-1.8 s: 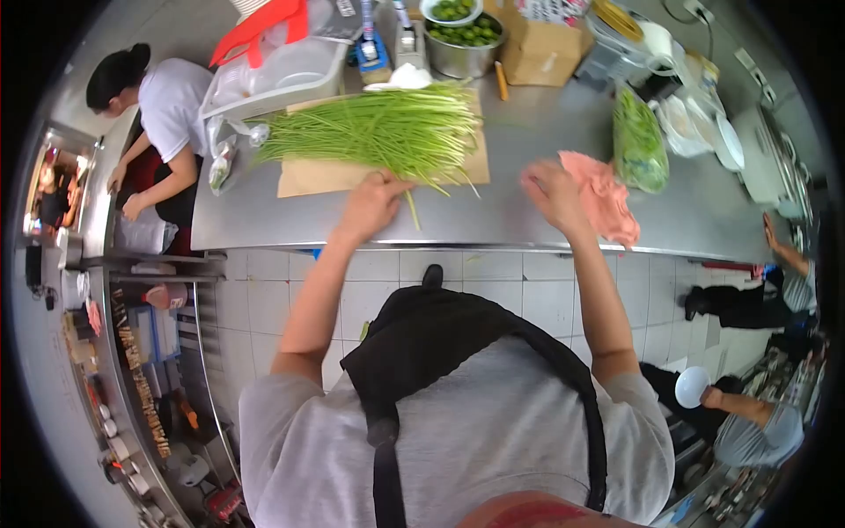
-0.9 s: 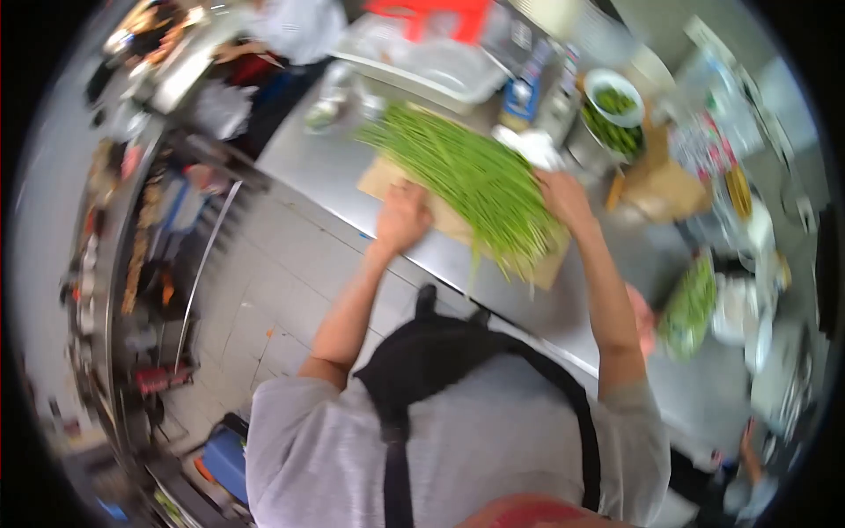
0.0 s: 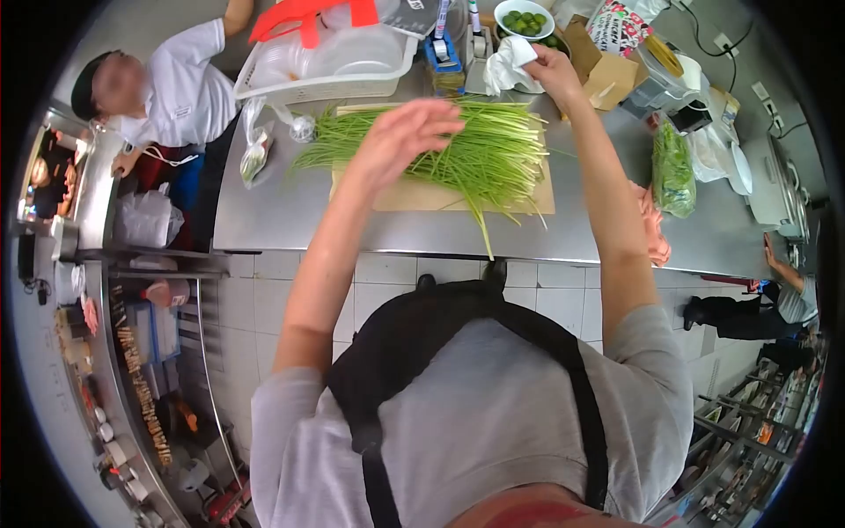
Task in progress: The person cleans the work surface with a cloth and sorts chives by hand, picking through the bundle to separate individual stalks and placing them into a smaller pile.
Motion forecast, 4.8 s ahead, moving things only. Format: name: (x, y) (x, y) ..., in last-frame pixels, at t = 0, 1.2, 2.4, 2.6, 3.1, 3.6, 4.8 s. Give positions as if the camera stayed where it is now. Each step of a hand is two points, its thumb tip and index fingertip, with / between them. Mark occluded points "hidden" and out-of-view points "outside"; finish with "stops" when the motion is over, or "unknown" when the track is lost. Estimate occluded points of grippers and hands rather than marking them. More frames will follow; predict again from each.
small bunch of chive stalks: hidden (474, 87) (433, 138) (387, 124) (385, 122) (351, 128) (457, 155)
crumpled white paper towel: (510, 66) (503, 93) stops
left hand: (425, 109)/(447, 103) (460, 188)/(465, 157) (454, 132)/(453, 140) (382, 114)/(388, 114) (382, 111)/(387, 114) (339, 118)/(348, 121) (482, 129)/(488, 130)
right hand: (515, 59)/(511, 55) (534, 63)/(535, 63) (503, 151)/(502, 149) (551, 122)/(548, 116) (477, 118)/(477, 114) (522, 101)/(524, 96) (528, 123)/(521, 112)

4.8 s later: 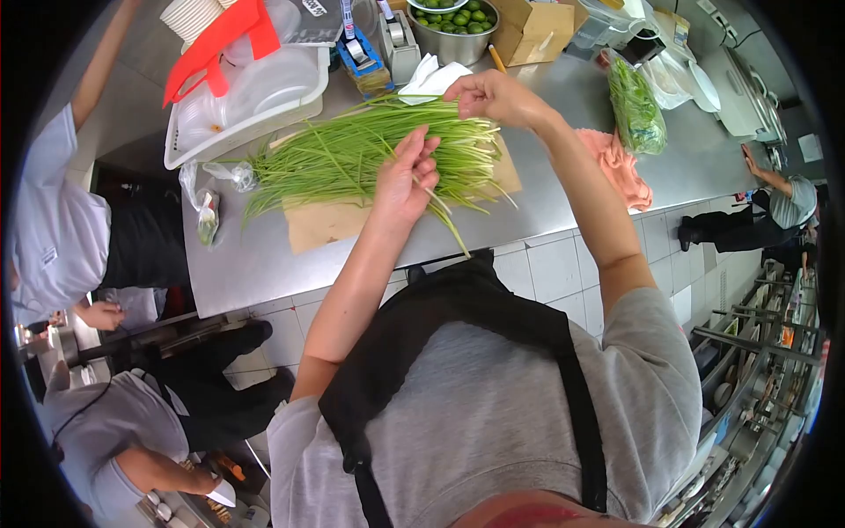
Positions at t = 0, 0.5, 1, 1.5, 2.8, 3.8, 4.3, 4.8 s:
small bunch of chive stalks: (400, 165) (403, 141) (385, 157) (363, 172) (353, 135) (355, 151) (328, 193) (304, 189)
left hand: (418, 129)/(426, 127) (440, 121)/(441, 121) (411, 126)/(415, 129) (349, 134)/(366, 134) (373, 119)/(386, 108) (372, 146)/(389, 144) (342, 201)/(354, 200) (328, 198)/(343, 197)
right hand: (467, 106)/(457, 96) (463, 135)/(466, 133) (476, 111)/(476, 111) (455, 107)/(449, 104) (443, 76)/(445, 64) outside (176, 127)/(161, 114) (161, 77)/(161, 60)

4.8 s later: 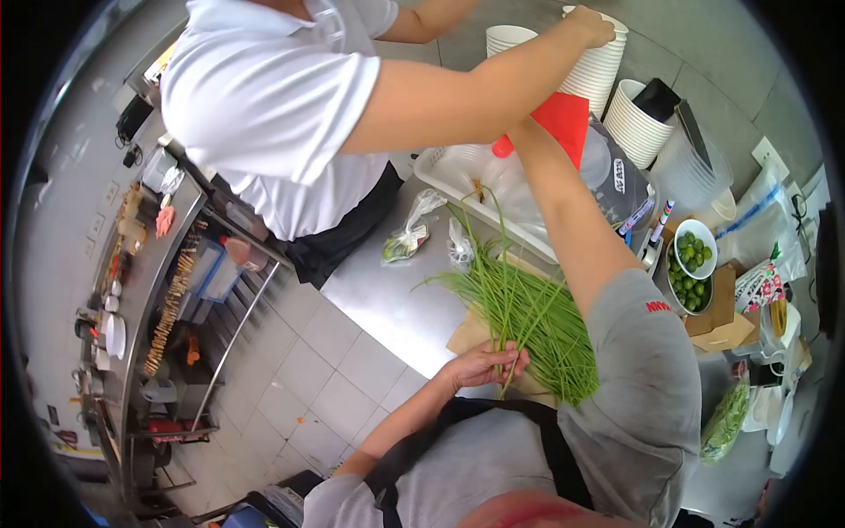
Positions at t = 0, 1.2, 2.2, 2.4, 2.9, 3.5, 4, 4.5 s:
small bunch of chive stalks: (506, 323) (519, 330) (549, 367) (552, 360) (599, 367) (596, 363) (605, 362) (594, 359)
left hand: (516, 350)/(523, 357) (520, 354)/(527, 356) (558, 393)/(568, 387) (568, 382)/(579, 378) (613, 373)/(624, 363) (620, 371)/(621, 365) (621, 387)/(619, 380) (613, 360)/(614, 362)
right hand: (472, 90)/(481, 72) (621, 255)/(621, 228) (641, 342)/(638, 335) (651, 334)/(650, 334) (664, 363)/(662, 355) (620, 393)/(621, 390) (622, 393)/(622, 393) (629, 385)/(629, 385)

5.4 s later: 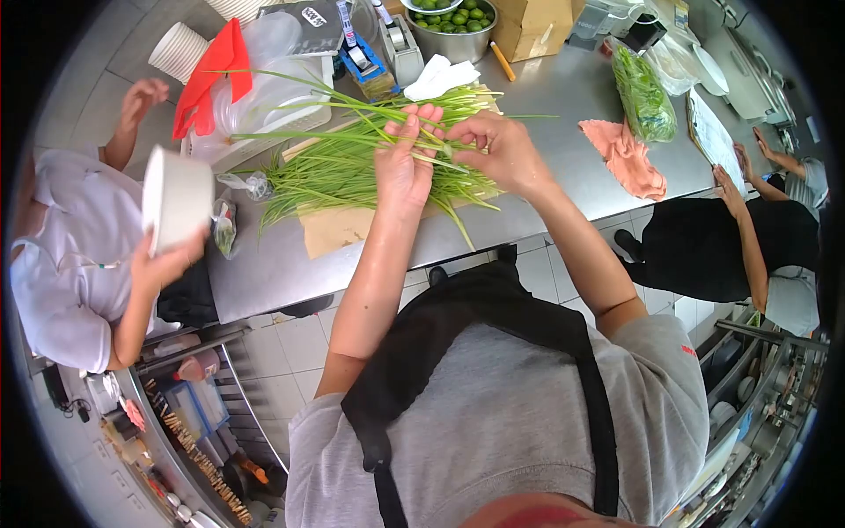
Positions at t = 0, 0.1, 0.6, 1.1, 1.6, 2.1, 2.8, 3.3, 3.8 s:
small bunch of chive stalks: (389, 132) (391, 131) (392, 137) (399, 140) (374, 163) (354, 162) (390, 154) (400, 175) (392, 121)
left hand: (413, 112)/(414, 103) (416, 112)/(416, 103) (415, 120)/(414, 117) (420, 122)/(422, 114) (382, 137)/(386, 129) (352, 144)/(355, 130) (397, 134)/(403, 123) (415, 157)/(422, 145) (413, 95)/(417, 79)
right hand: (460, 150)/(456, 131) (455, 154)/(451, 133) (504, 141)/(505, 139) (472, 134)/(467, 127) (511, 88)/(501, 83) (467, 85)/(463, 87) (511, 81)/(510, 79) (528, 125)/(521, 116) (488, 152)/(483, 141)

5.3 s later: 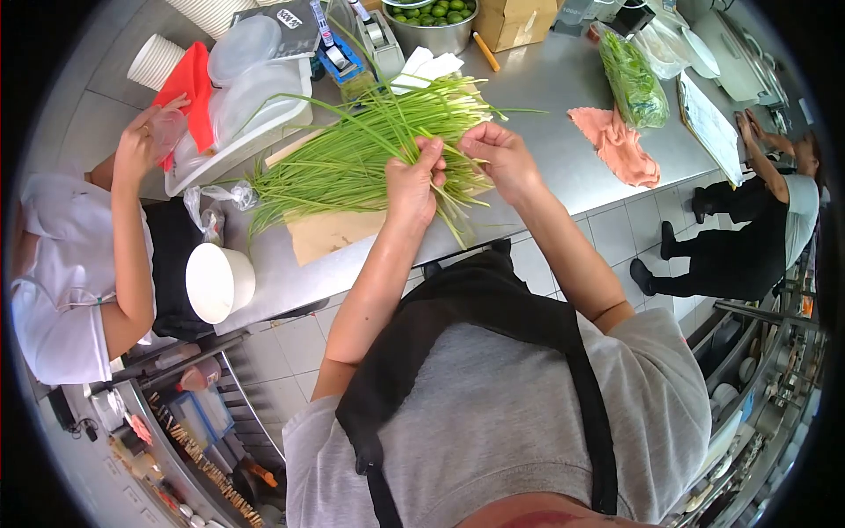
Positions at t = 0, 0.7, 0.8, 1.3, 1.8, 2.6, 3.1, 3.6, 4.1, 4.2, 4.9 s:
small bunch of chive stalks: (403, 152) (348, 158) (348, 165) (398, 144) (410, 134) (355, 169) (387, 156) (399, 146) (417, 134) (415, 133) (339, 136)
left hand: (439, 137)/(431, 141) (343, 130)/(353, 128) (343, 134)/(353, 132) (413, 115)/(418, 106) (434, 106)/(427, 109) (347, 138)/(362, 136) (393, 129)/(399, 130) (419, 117)/(421, 110) (442, 112)/(437, 107) (439, 111)/(434, 106) (337, 110)/(338, 103)
right hand: (464, 140)/(464, 138) (461, 108)/(454, 108) (461, 103)/(454, 105) (467, 99)/(460, 96) (478, 116)/(479, 121) (459, 86)/(452, 86) (472, 97)/(463, 95) (474, 94)/(477, 85) (469, 129)/(466, 121) (470, 124)/(467, 118) (483, 98)/(473, 93)

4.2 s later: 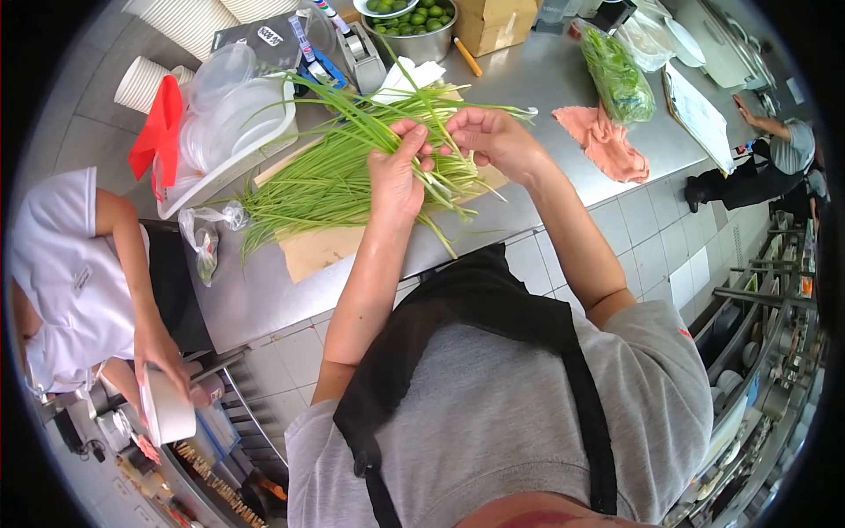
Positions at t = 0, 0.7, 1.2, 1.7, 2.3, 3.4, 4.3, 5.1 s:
small bunch of chive stalks: (399, 148) (323, 155) (266, 178) (347, 140) (323, 145) (300, 197) (384, 169) (383, 173)
left hand: (421, 124)/(416, 118) (319, 129)/(320, 122) (247, 169)/(242, 157) (350, 112)/(347, 105) (343, 119)/(340, 118) (273, 168)/(283, 159) (390, 136)/(393, 130) (397, 142)/(393, 144)
right hand: (452, 135)/(449, 129) (465, 106)/(455, 101) (433, 82)/(432, 82) (412, 98)/(415, 96) (371, 123)/(372, 123) (443, 102)/(434, 102) (448, 129)/(450, 123) (426, 130)/(431, 133)

